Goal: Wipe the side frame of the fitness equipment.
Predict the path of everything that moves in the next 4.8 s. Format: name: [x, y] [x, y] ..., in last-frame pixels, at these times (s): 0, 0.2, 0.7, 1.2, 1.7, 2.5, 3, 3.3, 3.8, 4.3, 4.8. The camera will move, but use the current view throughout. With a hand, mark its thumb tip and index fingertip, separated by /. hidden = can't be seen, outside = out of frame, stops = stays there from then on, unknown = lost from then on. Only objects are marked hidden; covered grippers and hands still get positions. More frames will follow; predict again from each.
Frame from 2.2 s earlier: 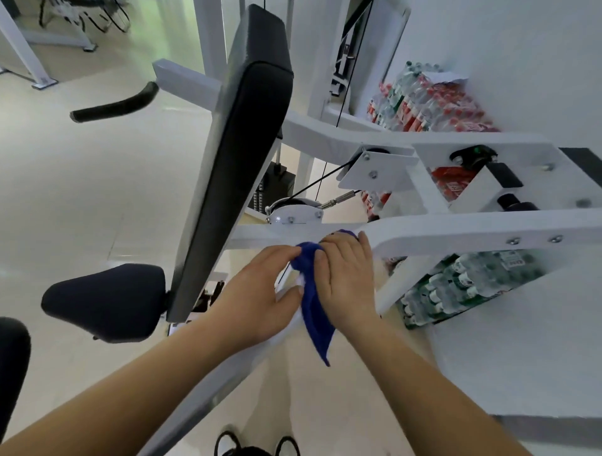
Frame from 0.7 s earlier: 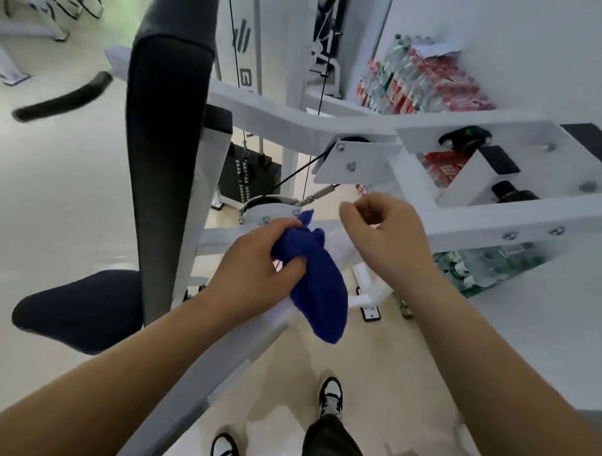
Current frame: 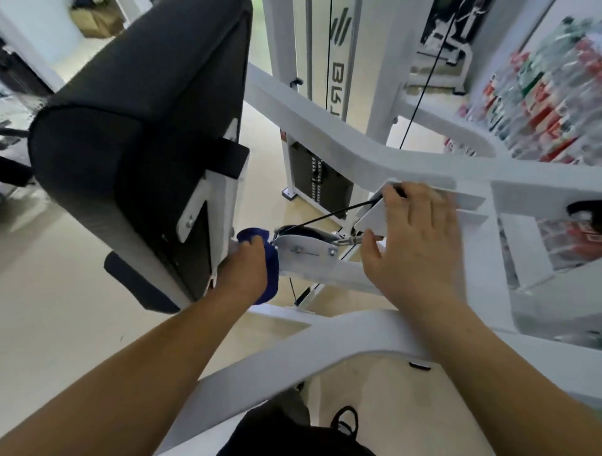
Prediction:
blue cleaning cloth: [263, 261] [270, 257] [281, 268] [304, 277] [349, 292] [400, 297] [391, 298] [355, 295] [359, 245] [412, 211] [417, 215]
left hand: [258, 261]/[257, 248] [267, 266]/[267, 249] [267, 273]/[269, 252] [302, 277]/[296, 267] [349, 293]/[350, 282] [403, 282]/[400, 279] [406, 289]/[409, 276] [370, 281]/[373, 271] [358, 232]/[359, 205] [423, 221]/[431, 166] [413, 220]/[435, 185]
right hand: [376, 232]/[394, 188] [371, 233]/[394, 191] [367, 217]/[392, 195] [385, 226]/[393, 185] [403, 223]/[411, 187] [439, 225]/[436, 196] [441, 219]/[435, 198] [442, 219]/[436, 198] [442, 208]/[450, 183] [472, 197]/[461, 176] [485, 194]/[473, 175]

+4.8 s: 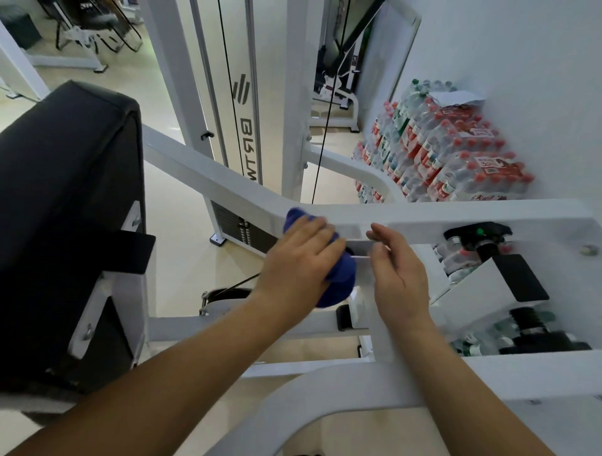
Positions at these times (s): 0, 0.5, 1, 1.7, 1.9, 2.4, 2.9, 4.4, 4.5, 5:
blue cleaning cloth: [334, 268] [346, 267] [339, 270] [338, 290] [325, 299] [309, 294] [308, 281] [349, 278] [338, 283] [335, 288]
left hand: [331, 272]/[343, 240] [375, 287]/[383, 256] [306, 275]/[294, 257] [318, 291]/[312, 288] [328, 294]/[318, 282] [311, 292]/[295, 286] [308, 290]/[289, 254] [317, 279]/[332, 264] [303, 268]/[311, 255] [292, 285]/[296, 255]
right hand: [381, 245]/[370, 228] [380, 270]/[383, 260] [324, 280]/[348, 268] [345, 267]/[360, 268] [355, 267]/[337, 284] [357, 246]/[370, 232] [358, 248]/[369, 233] [338, 294]/[357, 261] [349, 288]/[360, 264] [370, 278]/[367, 273]

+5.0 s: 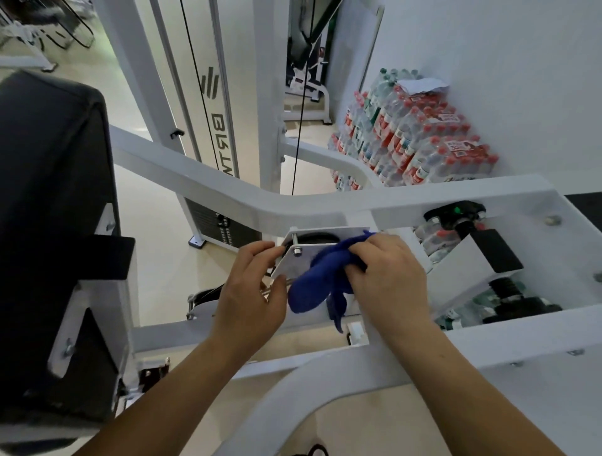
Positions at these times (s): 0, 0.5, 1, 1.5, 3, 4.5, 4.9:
blue cleaning cloth: [326, 275] [331, 269] [345, 272] [327, 278] [305, 304] [349, 323] [347, 298]
left hand: [284, 277]/[284, 246] [321, 288]/[321, 294] [320, 301]/[335, 276] [284, 291]/[276, 246] [307, 300]/[310, 288] [341, 308]/[347, 295] [343, 288]/[351, 299]
right hand: [360, 262]/[356, 258] [340, 284]/[342, 258] [343, 276]/[342, 264] [333, 291]/[330, 288] [361, 249]/[362, 239] [381, 239]/[377, 251] [379, 238]/[374, 254]

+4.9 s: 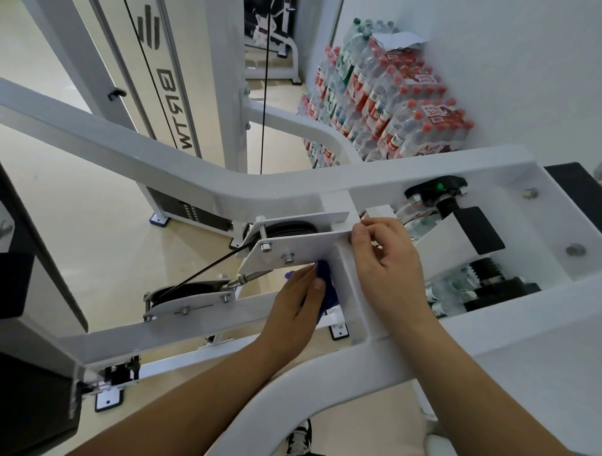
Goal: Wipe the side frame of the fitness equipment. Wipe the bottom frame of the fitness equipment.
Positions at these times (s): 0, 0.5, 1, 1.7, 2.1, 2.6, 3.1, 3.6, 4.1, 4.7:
blue cleaning cloth: [324, 290] [321, 292] [322, 302] [315, 307] [458, 428] outside [394, 401] [393, 325] [429, 305] [403, 297]
left hand: [319, 280]/[328, 290] [331, 307]/[328, 276] [320, 303]/[328, 283] [308, 314]/[319, 277] [481, 415]/[518, 413] outside [401, 390]/[396, 378] [385, 324]/[386, 319] [403, 313]/[400, 313] [371, 306]/[392, 286]
right hand: [359, 226]/[354, 243] [358, 227]/[353, 243] [358, 226]/[354, 245] [359, 246]/[357, 254] [477, 395]/[464, 382] [484, 443]/[480, 454] [400, 378]/[401, 376] [396, 313]/[409, 312] [427, 292]/[438, 304] [409, 297]/[422, 287]

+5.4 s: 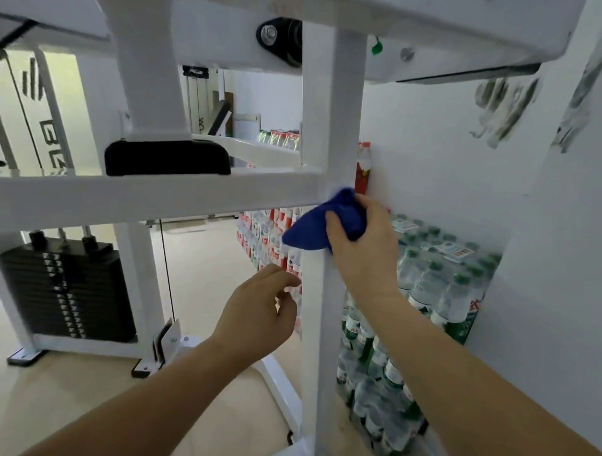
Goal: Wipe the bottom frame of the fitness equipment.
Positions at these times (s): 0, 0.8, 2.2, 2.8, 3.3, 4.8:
blue cleaning cloth: [326, 223] [318, 345] [311, 434] outside outside outside
left hand: [287, 295]/[301, 285] [284, 341]/[290, 315] [272, 450]/[280, 439] outside outside outside/[274, 453]
right hand: [331, 215]/[351, 196] [319, 340]/[338, 324] [313, 439]/[334, 423] outside outside outside

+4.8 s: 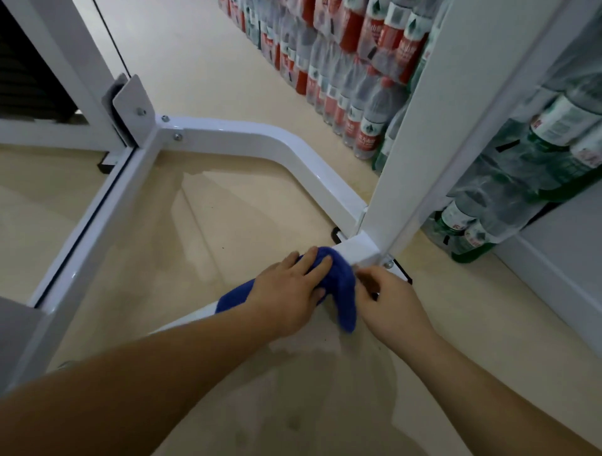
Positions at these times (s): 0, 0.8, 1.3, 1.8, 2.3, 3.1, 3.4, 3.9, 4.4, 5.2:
blue cleaning cloth: [315, 282] [273, 301] [126, 385] [135, 372] [63, 404] outside outside outside outside outside
left hand: [325, 282]/[330, 248] [310, 295]/[292, 281] [184, 395]/[195, 379] [155, 379]/[172, 336] [107, 420]/[114, 367] outside/[26, 416] outside/[21, 412] outside outside outside
right hand: [357, 281]/[352, 269] [314, 345]/[320, 330] [262, 322]/[259, 297] [198, 324]/[190, 305] [111, 380]/[94, 342] [61, 408]/[70, 364] [63, 406]/[73, 361] outside outside outside

